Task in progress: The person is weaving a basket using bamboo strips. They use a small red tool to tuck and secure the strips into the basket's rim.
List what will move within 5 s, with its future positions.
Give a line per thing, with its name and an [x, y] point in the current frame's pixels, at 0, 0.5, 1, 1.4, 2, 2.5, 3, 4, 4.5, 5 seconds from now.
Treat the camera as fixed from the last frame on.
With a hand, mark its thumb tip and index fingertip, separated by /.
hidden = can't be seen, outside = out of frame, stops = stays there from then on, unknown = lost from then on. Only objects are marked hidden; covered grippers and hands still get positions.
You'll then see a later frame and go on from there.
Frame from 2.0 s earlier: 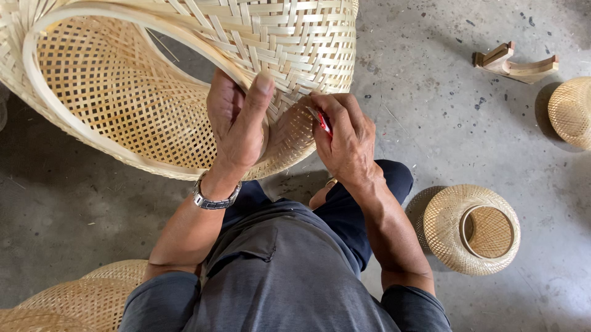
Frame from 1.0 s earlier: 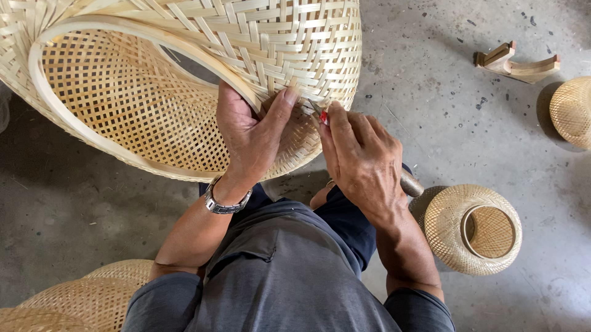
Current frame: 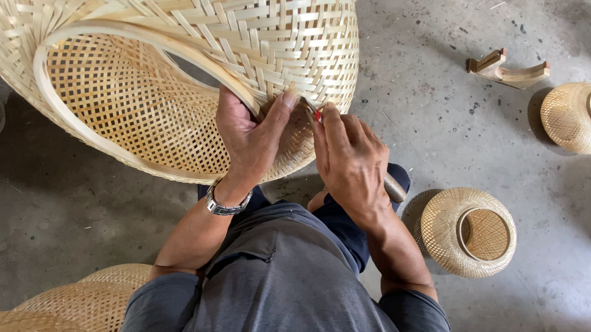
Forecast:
small knife with red band: [318, 116] [343, 126] [339, 126] [339, 129] [333, 124] [322, 117] [318, 119] [342, 129] [343, 124] [332, 118]
right hand: [318, 123]/[327, 112] [318, 116]/[321, 97] [320, 119]/[319, 99] [323, 122]/[318, 100] [325, 129]/[332, 106] [321, 129]/[328, 109] [318, 132]/[328, 112] [316, 123]/[320, 102] [315, 120]/[320, 96] [332, 126]/[339, 102]

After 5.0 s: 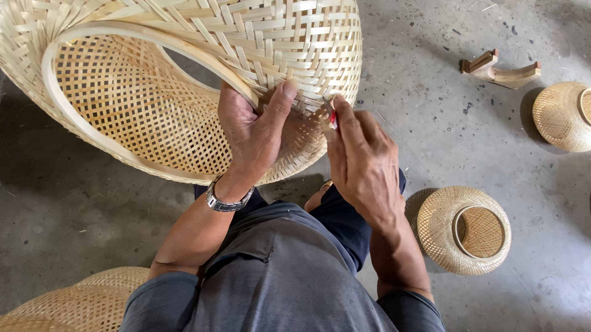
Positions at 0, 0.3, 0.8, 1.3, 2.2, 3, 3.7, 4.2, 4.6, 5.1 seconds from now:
small knife with red band: [333, 119] [325, 118] [328, 119] [328, 114] [321, 118] [322, 118] [326, 123] [327, 119] [322, 117] [325, 115]
left hand: [289, 89]/[271, 75] [291, 90]/[272, 76] [292, 91]/[272, 78] [293, 90]/[273, 72] [293, 98]/[276, 86] [289, 99]/[274, 87] [287, 98]/[269, 82] [285, 98]/[271, 88] [283, 92]/[268, 81] [292, 94]/[274, 83]
right hand: [333, 127]/[340, 103] [320, 132]/[335, 100] [324, 130]/[334, 105] [327, 127]/[334, 103] [321, 131]/[332, 109] [319, 128]/[332, 106] [324, 134]/[336, 113] [325, 131]/[336, 113] [321, 128]/[333, 106] [324, 123]/[333, 112]

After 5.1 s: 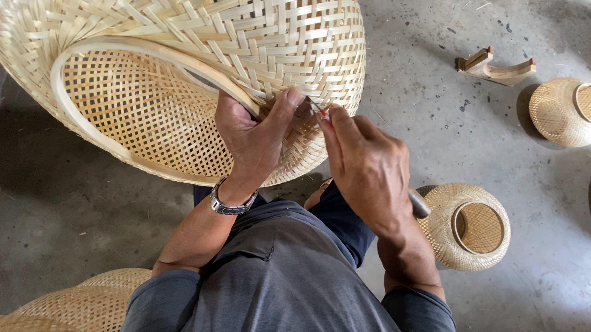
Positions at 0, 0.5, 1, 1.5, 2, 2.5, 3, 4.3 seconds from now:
large woven bamboo basket: [187, 87] [188, 85] [188, 85] [183, 76] [188, 81] stops
small knife with red band: [324, 114] [322, 120] [347, 124] [343, 120] [339, 116] [319, 114] [324, 109] [339, 122]
left hand: [291, 93]/[273, 83] [285, 91]/[265, 76] [289, 97]/[262, 74] [292, 91]/[275, 73] [284, 85]/[269, 77] [288, 87]/[274, 75] [289, 87]/[275, 79] [293, 95]/[272, 72]
right hand: [324, 123]/[333, 112] [319, 130]/[334, 106] [317, 119]/[324, 92] [323, 116]/[324, 92] [339, 128]/[346, 101] [317, 127]/[327, 99] [326, 124]/[333, 103] [321, 120]/[319, 95]

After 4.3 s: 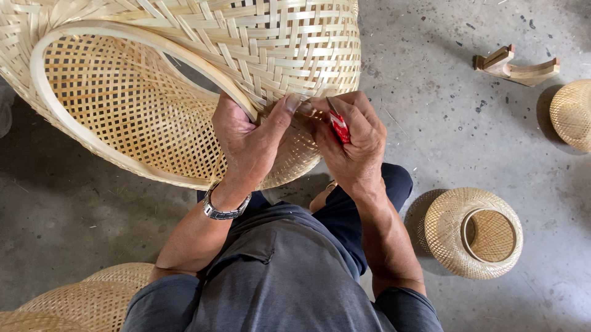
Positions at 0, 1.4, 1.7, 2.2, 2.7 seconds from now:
small knife with red band: [339, 126] [323, 121] stops
left hand: [291, 99]/[269, 76] [290, 95]/[274, 80] [291, 96]/[274, 78] [282, 94]/[272, 89] [282, 98]/[272, 91]
right hand: [321, 124]/[318, 99] [322, 132]/[329, 118] [323, 130]/[332, 119] [320, 131]/[328, 116] [322, 133]/[330, 121]

